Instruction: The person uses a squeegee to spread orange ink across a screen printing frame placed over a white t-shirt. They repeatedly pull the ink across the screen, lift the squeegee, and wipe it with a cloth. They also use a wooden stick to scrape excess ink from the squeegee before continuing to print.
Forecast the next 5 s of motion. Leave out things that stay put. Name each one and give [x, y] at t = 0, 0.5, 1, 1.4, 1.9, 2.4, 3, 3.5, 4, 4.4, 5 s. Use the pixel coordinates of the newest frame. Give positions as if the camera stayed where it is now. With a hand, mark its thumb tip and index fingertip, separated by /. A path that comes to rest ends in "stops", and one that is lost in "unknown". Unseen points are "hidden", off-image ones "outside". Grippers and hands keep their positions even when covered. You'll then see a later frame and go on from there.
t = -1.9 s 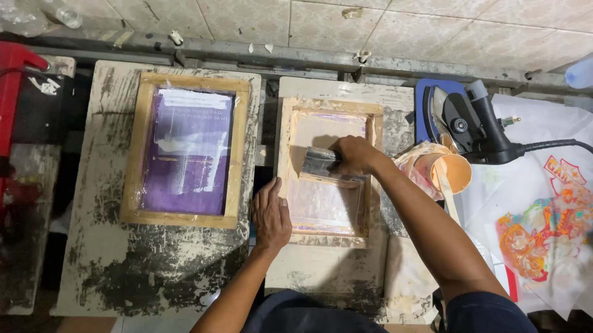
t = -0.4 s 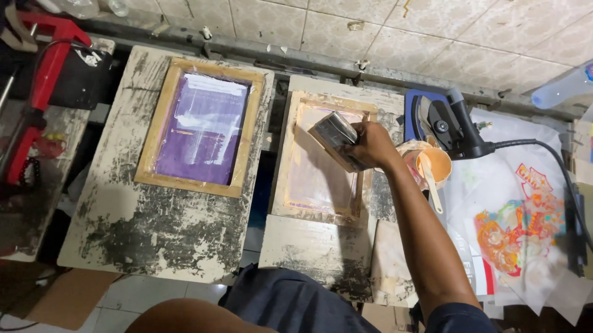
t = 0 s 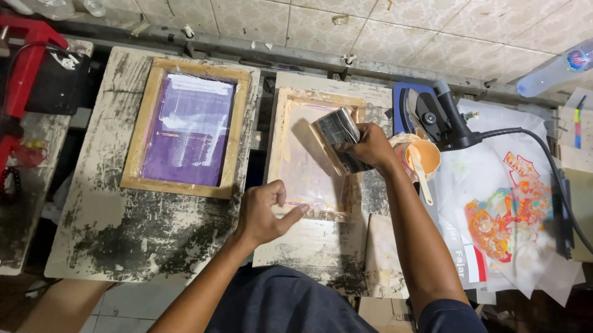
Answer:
metal-handled squeegee: [340, 142] [352, 146] [367, 115] [369, 109] [342, 128] [310, 136] [308, 137] [310, 147] [308, 135] [311, 126] [309, 118]
left hand: [302, 208]/[281, 208] [305, 217]/[304, 210] [310, 208]/[308, 199] [308, 212]/[307, 206] [300, 213]/[306, 202] [284, 174]/[279, 159] [280, 171]/[279, 157] stops
right hand: [339, 154]/[341, 147] [345, 158]/[350, 152] [363, 129]/[369, 122] [361, 121]/[369, 116] [339, 138]/[343, 130] [314, 143]/[315, 141] [323, 147]/[324, 144] [315, 156]/[315, 153] [321, 146]/[320, 142] [324, 141]/[324, 138] [321, 127]/[322, 122]

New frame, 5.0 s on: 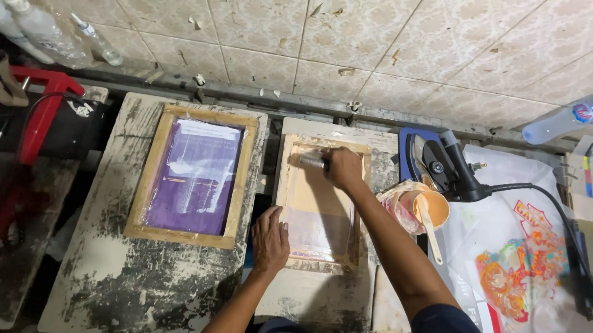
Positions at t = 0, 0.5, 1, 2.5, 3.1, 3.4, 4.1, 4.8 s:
metal-handled squeegee: [315, 162] [318, 169] [322, 157] [312, 208] [314, 211] [315, 156] [317, 186] [313, 203]
right hand: [327, 171]/[328, 166] [330, 183]/[330, 183] [335, 169]/[333, 167] [327, 213]/[326, 211] [328, 213]/[327, 211] [329, 166]/[327, 162] [326, 193]/[324, 192] [332, 211]/[329, 206]

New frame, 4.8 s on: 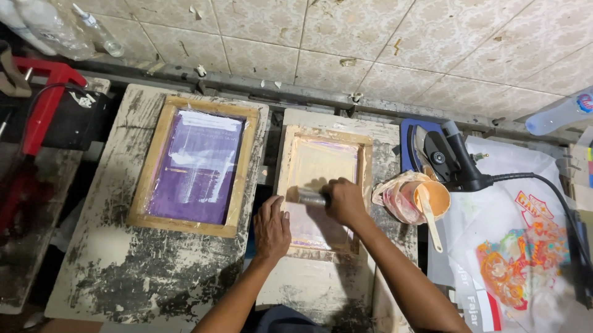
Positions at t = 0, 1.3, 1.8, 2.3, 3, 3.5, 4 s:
metal-handled squeegee: [313, 197] [313, 212] [314, 205] [313, 185] [315, 207] [321, 153] [318, 214]
right hand: [331, 205]/[329, 200] [331, 219]/[328, 215] [329, 208]/[327, 204] [330, 193]/[328, 188] [330, 214]/[329, 210] [331, 165]/[333, 159] [333, 225]/[332, 218]

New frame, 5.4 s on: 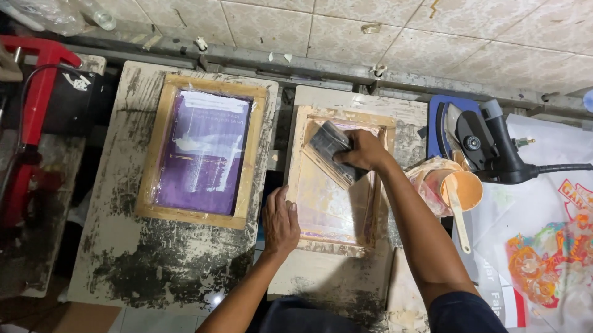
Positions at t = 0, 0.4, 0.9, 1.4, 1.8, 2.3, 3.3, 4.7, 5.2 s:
metal-handled squeegee: [335, 154] [341, 146] [369, 164] [349, 138] [336, 133] [328, 177] [324, 191] [325, 190] [330, 175]
right hand: [335, 162]/[340, 150] [337, 152]/[350, 145] [365, 165]/[382, 166] [360, 153]/[361, 145] [349, 140]/[350, 143] [343, 184]/[346, 184] [342, 199]/[342, 196] [343, 201]/[345, 199] [349, 182]/[349, 181]

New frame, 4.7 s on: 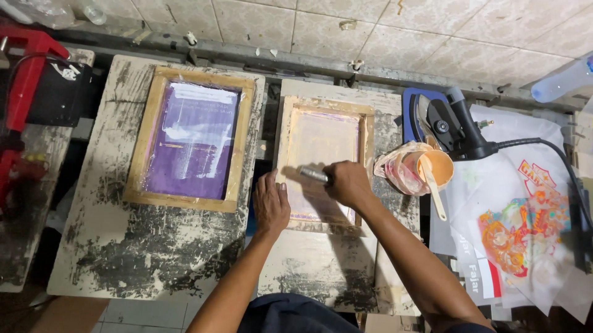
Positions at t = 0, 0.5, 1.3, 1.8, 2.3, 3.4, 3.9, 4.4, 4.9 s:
metal-handled squeegee: [314, 175] [319, 159] [314, 187] [357, 165] [354, 173] [418, 154] [419, 150] [507, 97] [575, 80]
wooden printing screen with orange ink: [325, 164] [325, 164] [325, 164] [325, 164] [323, 165] [333, 160] [338, 157] [364, 135] [379, 79]
left hand: [279, 181]/[278, 168] [282, 181]/[279, 167] [281, 181]/[279, 168] [315, 210]/[315, 207] [324, 212]/[324, 204] [313, 211]/[334, 208] [315, 196]/[333, 194] [326, 141]/[366, 132] [342, 91]/[382, 67]
right hand: [332, 184]/[333, 182] [336, 166]/[336, 166] [331, 196]/[331, 190] [352, 159]/[357, 160] [350, 170]/[357, 172] [415, 142]/[416, 143] [415, 135]/[414, 136] [514, 79]/[514, 81] outside

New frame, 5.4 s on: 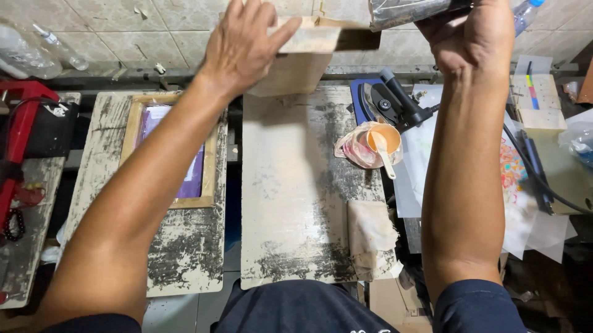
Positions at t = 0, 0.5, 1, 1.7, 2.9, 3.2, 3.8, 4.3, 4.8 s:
metal-handled squeegee: [417, 9] [398, 41] [358, 76] [352, 96] [287, 183] stops
wooden printing screen with orange ink: [310, 42] [288, 119] [291, 143] [289, 147] [284, 142] stops
stained cream cloth rag: [372, 238] [372, 238] [372, 238] [372, 238] [372, 238] [366, 235] [366, 248] [362, 284] [404, 291]
left hand: [267, 39]/[292, 23] [270, 150]/[294, 146] [283, 198]/[299, 187] [284, 211]/[293, 190] [237, 202]/[292, 202] [261, 191]/[331, 197] [339, 222]/[342, 192] [370, 276]/[375, 271] [345, 275]/[352, 222]
right hand: outside [417, 27]/[422, 28] [370, 73]/[374, 75] [361, 94]/[365, 101] [298, 191]/[295, 197] [348, 216]/[371, 196] [381, 232]/[365, 214] [384, 227]/[358, 238] [401, 240]/[413, 244]

